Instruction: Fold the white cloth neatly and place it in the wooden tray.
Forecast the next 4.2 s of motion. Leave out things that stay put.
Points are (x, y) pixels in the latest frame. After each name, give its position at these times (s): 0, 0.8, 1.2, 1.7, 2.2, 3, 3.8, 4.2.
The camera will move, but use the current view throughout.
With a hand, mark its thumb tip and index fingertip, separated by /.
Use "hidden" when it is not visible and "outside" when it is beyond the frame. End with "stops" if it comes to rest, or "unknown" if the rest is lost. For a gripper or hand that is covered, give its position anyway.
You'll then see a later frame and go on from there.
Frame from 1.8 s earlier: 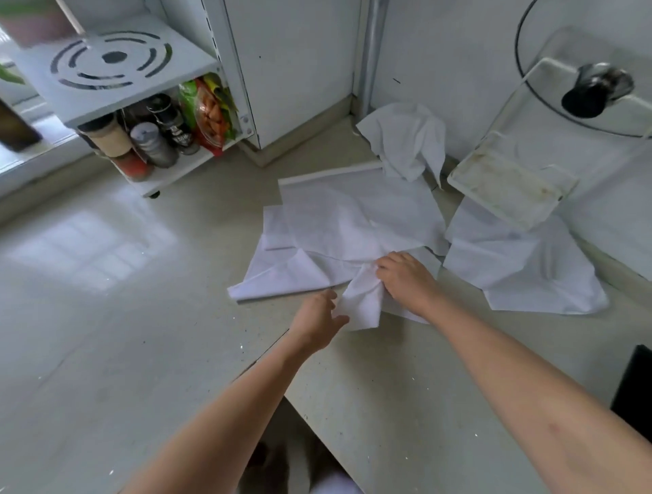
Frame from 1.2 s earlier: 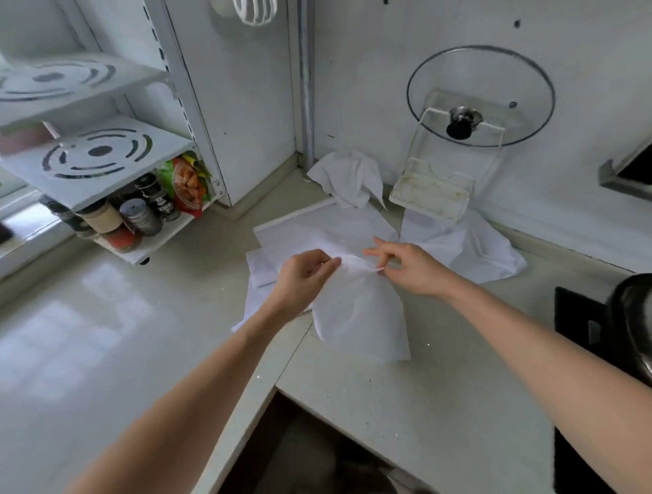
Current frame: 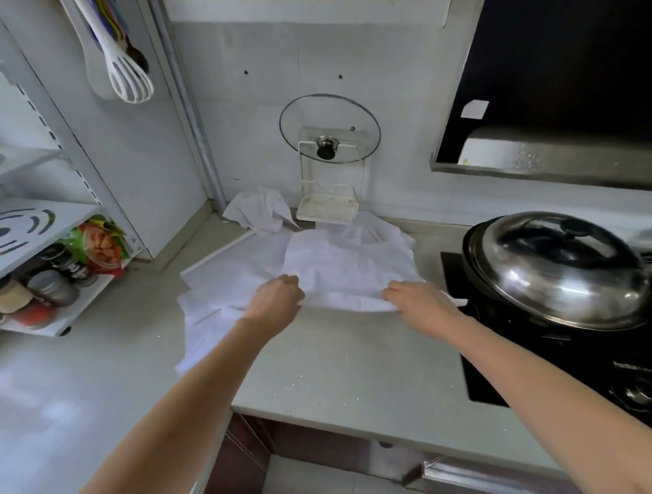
white cloth: (351, 272) (353, 385) (349, 372) (346, 362) (344, 357) (345, 356) stops
left hand: (296, 298)/(296, 298) (313, 369)/(293, 382) (297, 343)/(295, 348) (306, 327)/(307, 324) (302, 320)/(298, 320) (290, 331)/(285, 317) stops
right hand: (404, 303)/(386, 299) (374, 372)/(395, 368) (358, 335)/(361, 336) (374, 331)/(374, 331) (370, 318)/(369, 317) (376, 334)/(374, 326) (373, 326)/(374, 321) (346, 337)/(346, 320)

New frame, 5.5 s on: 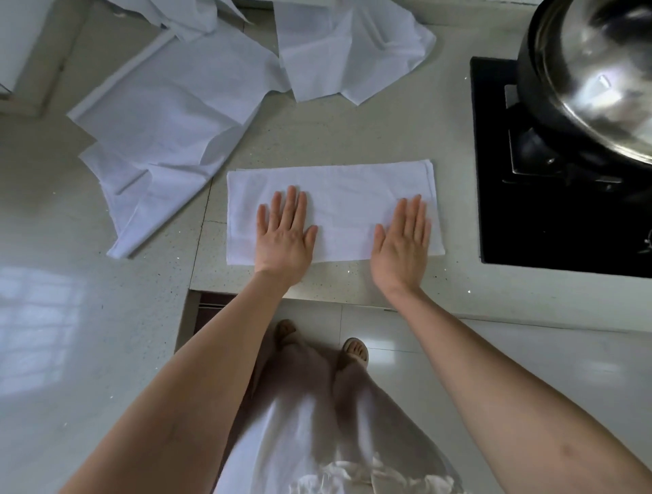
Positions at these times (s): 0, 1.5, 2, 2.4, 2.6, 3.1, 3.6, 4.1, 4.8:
white cloth: (333, 213) (299, 199) (310, 212) (314, 214) (312, 214) (311, 206) stops
left hand: (311, 224)/(297, 192) (227, 234)/(223, 241) (285, 240)/(261, 226) (286, 214)/(271, 210) (284, 211)/(284, 220) (266, 187)/(263, 198) (266, 186)/(258, 192) (267, 186)/(258, 193) (301, 215)/(292, 185)
right hand: (382, 223)/(405, 200) (297, 276)/(266, 248) (340, 232)/(327, 235) (349, 215)/(337, 223) (343, 219)/(337, 224) (362, 185)/(362, 195) (358, 182)/(365, 189) (359, 199)/(346, 165) (343, 193)/(354, 165)

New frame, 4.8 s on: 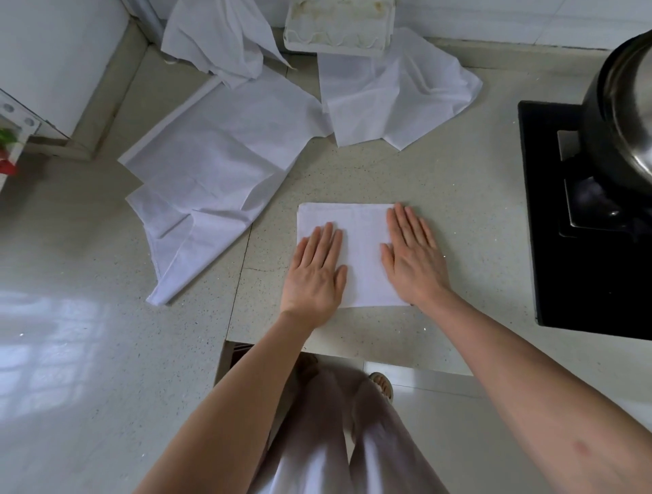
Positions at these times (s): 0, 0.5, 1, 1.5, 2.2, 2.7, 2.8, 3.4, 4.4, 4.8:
white cloth: (354, 255) (354, 255) (351, 256) (353, 236) (354, 230) (352, 229) (353, 229) (348, 231) (349, 233) (300, 247)
left hand: (342, 264)/(333, 231) (337, 266)/(335, 229) (366, 307)/(358, 250) (322, 234)/(318, 249) (300, 226)/(302, 212) (300, 218)/(303, 210) (300, 220)/(303, 209) (303, 200)/(294, 209) (310, 225)/(297, 220) (253, 262)/(256, 267)
right hand: (386, 242)/(398, 212) (390, 268)/(398, 235) (409, 284)/(374, 255) (389, 235)/(394, 246) (402, 210)/(401, 214) (406, 222)/(404, 212) (407, 223)/(405, 215) (367, 235)/(372, 204) (382, 218)/(382, 211) (324, 225)/(335, 211)

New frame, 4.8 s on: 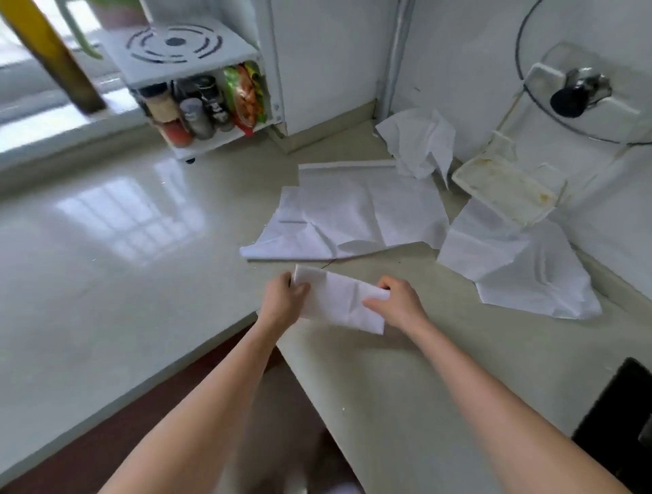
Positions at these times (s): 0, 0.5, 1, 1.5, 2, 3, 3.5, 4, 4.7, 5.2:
white cloth: (339, 300) outside hidden hidden hidden hidden hidden hidden hidden hidden
white cloth: (369, 204) (369, 204) (369, 204) (369, 204) (369, 204) (369, 204) (369, 204) (369, 204) (357, 202) (329, 181)
left hand: (304, 284)/(302, 289) outside unknown
right hand: (368, 301)/(382, 298) outside unknown

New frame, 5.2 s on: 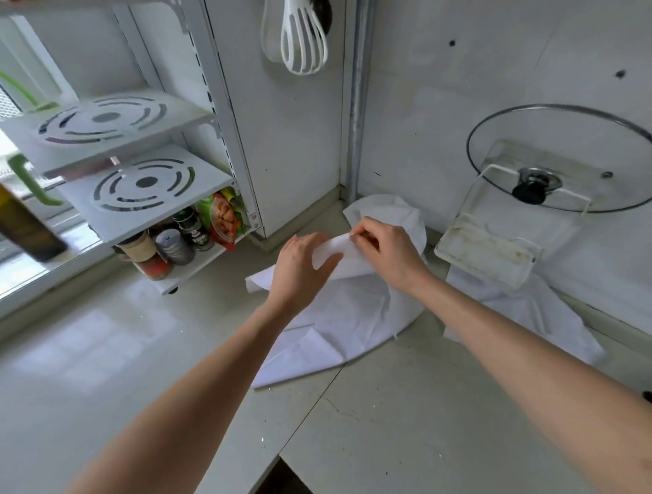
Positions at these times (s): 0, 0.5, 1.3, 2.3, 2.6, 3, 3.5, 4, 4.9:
white cloth: (336, 280) (296, 350) outside outside outside (428, 489) (425, 464) stops
left hand: (337, 251)/(330, 240) (336, 315)/(315, 318) (433, 363)/(447, 354) outside (354, 492)/(345, 486) (377, 411)/(372, 414) (389, 388)/(387, 385) (384, 383)/(386, 377) (385, 379)/(388, 375)
right hand: (355, 235)/(355, 240) (414, 318)/(399, 316) (614, 478)/(587, 473) outside outside outside (492, 445)/(487, 427) (489, 443)/(491, 434) (490, 440)/(491, 435)

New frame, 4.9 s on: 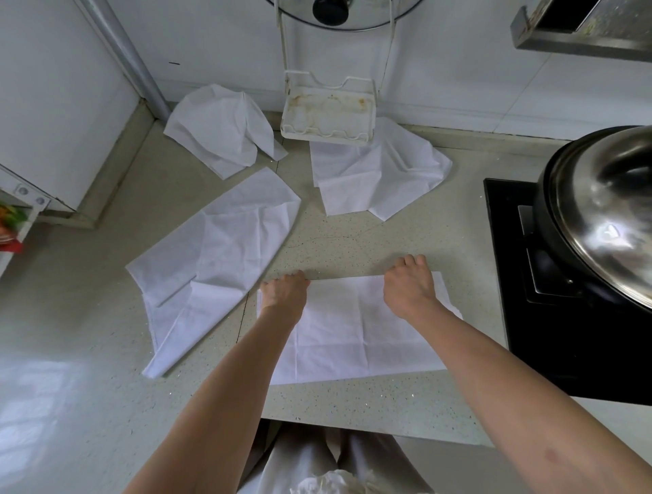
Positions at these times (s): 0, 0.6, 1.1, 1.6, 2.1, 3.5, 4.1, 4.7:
white cloth: (354, 327) (361, 325) (361, 324) (361, 324) (361, 324) (397, 328) (356, 337) (350, 335)
left hand: (294, 285)/(296, 279) (292, 285)/(298, 279) (343, 331)/(335, 303) (341, 335)/(330, 304) (331, 343)/(317, 312) (397, 384)/(394, 295) (288, 282)/(308, 307) (314, 313)/(305, 308)
right hand: (394, 279)/(395, 275) (369, 309)/(376, 279) (369, 311)/(374, 278) (409, 344)/(408, 309) (374, 357)/(376, 320) (483, 322)/(489, 334) (338, 332)/(328, 306) (331, 369)/(316, 336)

